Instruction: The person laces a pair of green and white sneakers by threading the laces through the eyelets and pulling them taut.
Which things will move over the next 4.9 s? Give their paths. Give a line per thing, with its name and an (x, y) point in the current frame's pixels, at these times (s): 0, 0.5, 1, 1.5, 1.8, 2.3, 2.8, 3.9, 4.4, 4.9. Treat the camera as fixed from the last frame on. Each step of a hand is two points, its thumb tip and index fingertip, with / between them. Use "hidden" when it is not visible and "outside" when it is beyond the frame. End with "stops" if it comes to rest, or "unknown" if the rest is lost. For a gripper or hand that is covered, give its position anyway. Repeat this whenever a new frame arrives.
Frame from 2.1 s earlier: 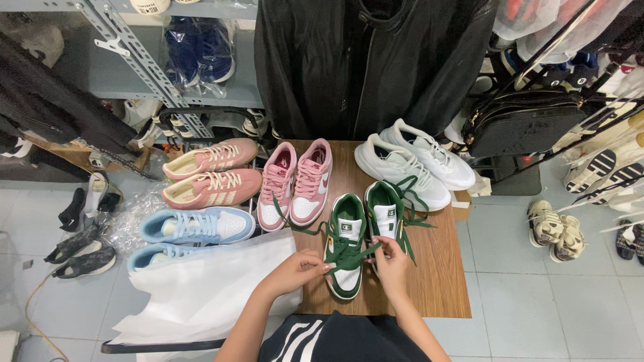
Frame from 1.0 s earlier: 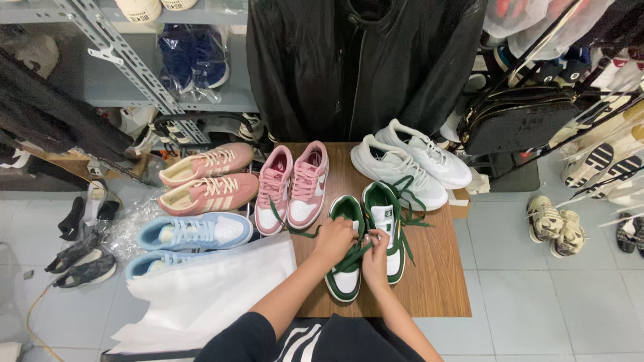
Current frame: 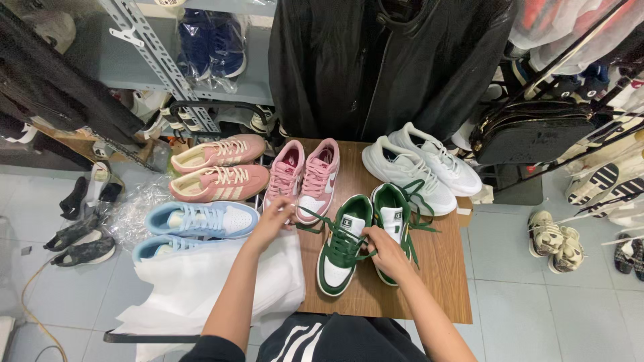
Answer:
green shoelace: (337, 233) (327, 229) (330, 230) (339, 236) (342, 238) (344, 237) (349, 241) stops
left hand: (292, 208)/(292, 208) (235, 196)/(238, 199) (228, 198)/(232, 197) (290, 203)/(295, 199) (340, 255)/(312, 228) (363, 278)/(340, 243) (368, 285)/(348, 248) (339, 243)/(333, 236) (340, 227)/(336, 232) (341, 227)/(345, 229)
right hand: (372, 244)/(364, 233) (364, 243)/(363, 232) (353, 250)/(365, 233) (360, 246)/(367, 242) (362, 245)/(364, 240) (361, 248)/(367, 242) (367, 243)/(370, 239) (369, 247)/(371, 232) (366, 248)/(367, 228) (359, 249)/(368, 231)

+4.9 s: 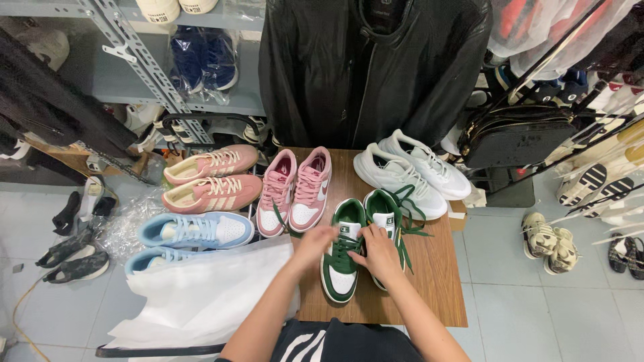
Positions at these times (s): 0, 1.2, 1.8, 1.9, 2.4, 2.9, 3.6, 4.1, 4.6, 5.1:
green shoelace: (344, 248) (344, 245) (345, 250) (344, 250) (330, 239) (327, 244) (320, 263) (319, 262) (340, 251) (339, 249)
left hand: (335, 234)/(339, 236) (355, 270)/(325, 234) (337, 252)/(327, 241) (333, 252)/(327, 248) (294, 224)/(292, 217) (285, 226)/(284, 213) (332, 237)/(331, 232) (330, 235)/(331, 232) (332, 240)/(331, 238) (334, 235)/(332, 233)
right hand: (352, 255)/(361, 237) (344, 224)/(351, 226) (351, 227)/(352, 225) (353, 227)/(352, 221) (335, 250)/(337, 239) (357, 260)/(349, 261) (317, 301)/(313, 285) (312, 299)/(310, 290) (346, 239)/(344, 235) (344, 242)/(343, 237)

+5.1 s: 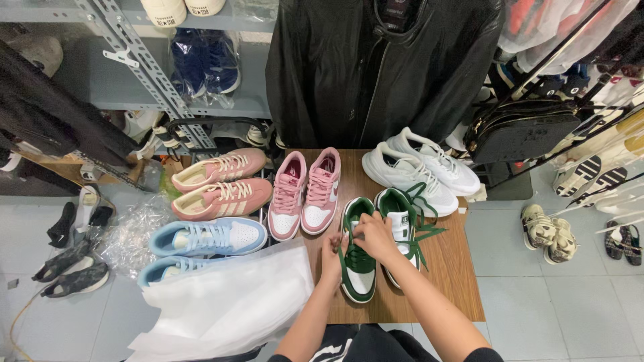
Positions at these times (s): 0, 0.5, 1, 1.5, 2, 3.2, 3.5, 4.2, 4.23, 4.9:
green shoelace: (352, 250) (363, 242) (380, 235) (387, 237) (385, 235) (369, 250) (373, 247) (369, 258) (369, 255) (358, 243)
left hand: (346, 236)/(343, 235) (343, 229)/(351, 225) (345, 230)/(352, 226) (350, 237)/(355, 227) (353, 245)/(354, 227) (370, 225)/(362, 229) (369, 225)/(363, 230) (374, 238)/(371, 228) (366, 235)/(363, 226) (285, 214)/(294, 216)
right hand: (357, 243)/(357, 239) (387, 231)/(389, 231) (453, 214)/(450, 216) (476, 220)/(474, 222) (473, 221)/(472, 223) (379, 267)/(390, 253) (393, 251)/(399, 253) (364, 279)/(361, 284) (365, 278)/(362, 284) (392, 276)/(399, 286)

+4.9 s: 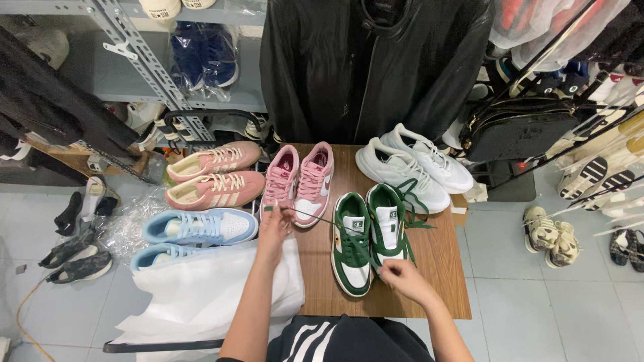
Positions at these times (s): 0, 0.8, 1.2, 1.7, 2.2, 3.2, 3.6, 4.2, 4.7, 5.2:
green shoelace: (347, 236) (349, 246) (349, 245) (349, 240) (347, 241) (347, 239) (347, 236) (347, 239) (343, 245) (366, 240)
left hand: (276, 207)/(285, 209) (347, 234)/(335, 237) (349, 224)/(335, 223) (344, 224)/(334, 227) (335, 228)/(323, 231) (323, 219)/(314, 224) (318, 223)/(308, 228) (308, 219)/(302, 224) (311, 238)/(310, 243) (320, 221)/(316, 214)
right hand: (380, 271)/(387, 281) (364, 242)/(366, 235) (362, 240)/(363, 235) (362, 237)/(365, 233) (361, 240)/(360, 235) (361, 261)/(369, 260) (377, 227)/(383, 240) (382, 243)/(387, 256) (363, 262)/(360, 264) (428, 239)/(426, 254)

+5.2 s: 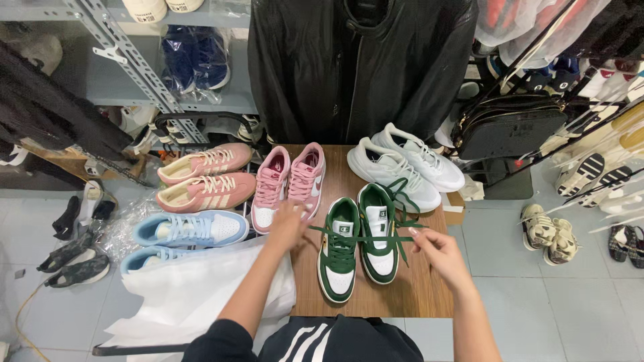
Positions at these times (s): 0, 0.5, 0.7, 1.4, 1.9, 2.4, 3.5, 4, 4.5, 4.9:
green shoelace: (357, 239) (388, 244) (383, 244) (358, 260) (356, 256) (355, 250) (343, 246) (342, 246) (341, 245) (337, 248)
left hand: (312, 221)/(308, 214) (372, 242)/(373, 249) (369, 240)/(369, 248) (343, 268)/(344, 274) (361, 236)/(349, 237) (357, 227)/(345, 233) (348, 223)/(341, 234) (348, 229)/(340, 231) (343, 224)/(337, 221) (342, 225)/(336, 224)
right hand: (418, 237)/(417, 252) (431, 245)/(431, 245) (415, 247)/(418, 249) (380, 247)/(382, 242) (365, 235)/(366, 239) (366, 234)/(373, 236) (353, 229)/(360, 223) (356, 232)/(361, 224) (356, 236)/(350, 217) (355, 242)/(350, 226)

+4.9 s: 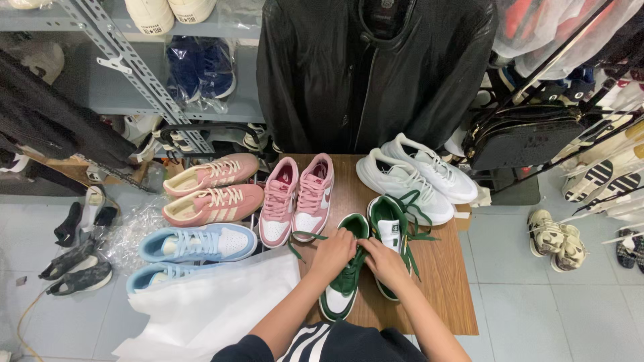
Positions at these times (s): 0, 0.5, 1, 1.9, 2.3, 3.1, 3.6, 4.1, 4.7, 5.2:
green shoelace: (349, 264) (347, 260) (336, 247) (358, 251) (339, 250) (325, 244) (334, 259) (334, 269) (335, 272) (341, 265)
left hand: (354, 240)/(348, 239) (341, 235)/(343, 243) (287, 228)/(293, 233) (326, 248)/(326, 226) (303, 236)/(305, 227) (293, 238)/(292, 227) (309, 243)/(310, 233) (326, 246)/(327, 237) (332, 245)/(331, 240) (335, 247)/(335, 243)
right hand: (368, 258)/(362, 242) (374, 259)/(360, 242) (365, 251)/(358, 241) (397, 273)/(386, 268) (391, 286)/(392, 276) (348, 257)/(351, 252) (356, 282)/(352, 275) (347, 301)/(345, 294) (341, 304)/(339, 298) (349, 249)/(346, 241)

